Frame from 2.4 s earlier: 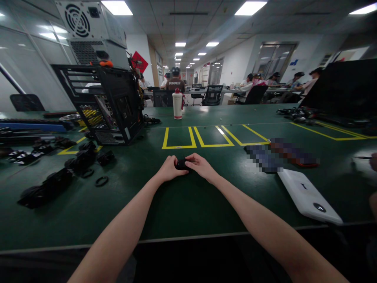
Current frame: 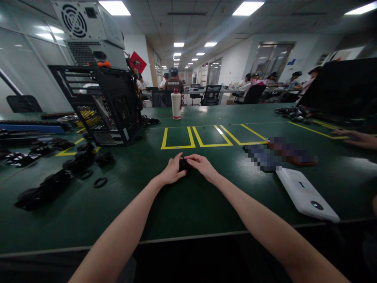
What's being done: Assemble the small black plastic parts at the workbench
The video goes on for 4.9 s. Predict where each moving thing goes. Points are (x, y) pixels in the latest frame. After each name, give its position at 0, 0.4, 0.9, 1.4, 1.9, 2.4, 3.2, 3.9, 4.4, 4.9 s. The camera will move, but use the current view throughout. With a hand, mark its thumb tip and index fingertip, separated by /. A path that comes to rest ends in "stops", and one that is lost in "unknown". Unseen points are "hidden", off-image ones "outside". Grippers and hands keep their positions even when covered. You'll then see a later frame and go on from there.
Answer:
left hand: (186, 172)/(183, 153) (186, 171)/(183, 153) (186, 172)/(181, 153) (186, 171)/(176, 166) (187, 172)/(177, 167) (187, 172)/(177, 167) (186, 171)/(186, 153) stops

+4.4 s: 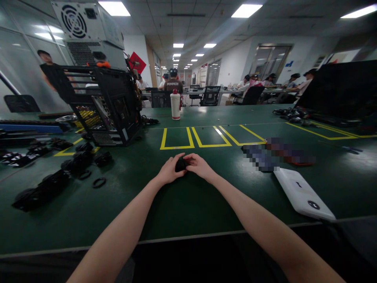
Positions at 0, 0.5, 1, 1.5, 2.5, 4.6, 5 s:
small round black plastic assembly: (181, 164) (181, 165) (181, 164) (184, 166) (191, 166) hidden hidden
left hand: (185, 172)/(185, 154) (185, 172)/(185, 154) (185, 172)/(185, 154) (188, 174)/(184, 153) (198, 172)/(185, 153) unknown
right hand: (187, 168)/(184, 159) (187, 169)/(184, 158) (189, 167)/(186, 162) (189, 170)/(186, 161) (200, 171)/(193, 158) (196, 164)/(192, 161) (194, 165)/(191, 162)

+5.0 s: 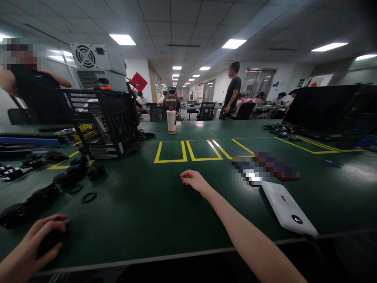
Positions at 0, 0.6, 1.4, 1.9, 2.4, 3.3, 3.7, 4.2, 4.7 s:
small round black plastic assembly: (51, 241) (182, 178) (179, 175) (178, 177) (179, 174) (179, 175) stops
left hand: (69, 235)/(76, 226) (182, 183)/(186, 175) (182, 175)/(181, 165) (178, 176)/(179, 164) (182, 176)/(183, 166) (177, 177)/(177, 166) (178, 177)/(177, 171) (178, 179)/(181, 167) (182, 187)/(183, 168)
right hand: (184, 179)/(181, 176) (182, 176)/(179, 174) (182, 178)/(180, 171) (181, 183)/(179, 168) (182, 181)/(181, 170) stops

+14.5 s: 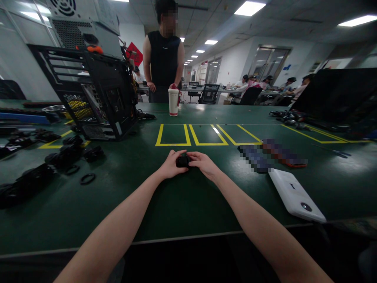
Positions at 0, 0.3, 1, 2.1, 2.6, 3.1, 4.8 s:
small round black plastic assembly: (182, 160) (182, 160) (182, 160) (183, 161) (185, 162) (192, 163) (110, 195)
left hand: (187, 170)/(187, 151) (187, 170)/(187, 151) (187, 170)/(187, 151) (187, 170)/(186, 151) (187, 170)/(189, 152) (191, 169)/(193, 155) (124, 193)/(124, 196)
right hand: (189, 165)/(187, 154) (189, 162)/(188, 156) (189, 164)/(186, 154) (192, 162)/(190, 155) (195, 163)/(191, 155) (195, 171)/(191, 158) (203, 156)/(200, 149)

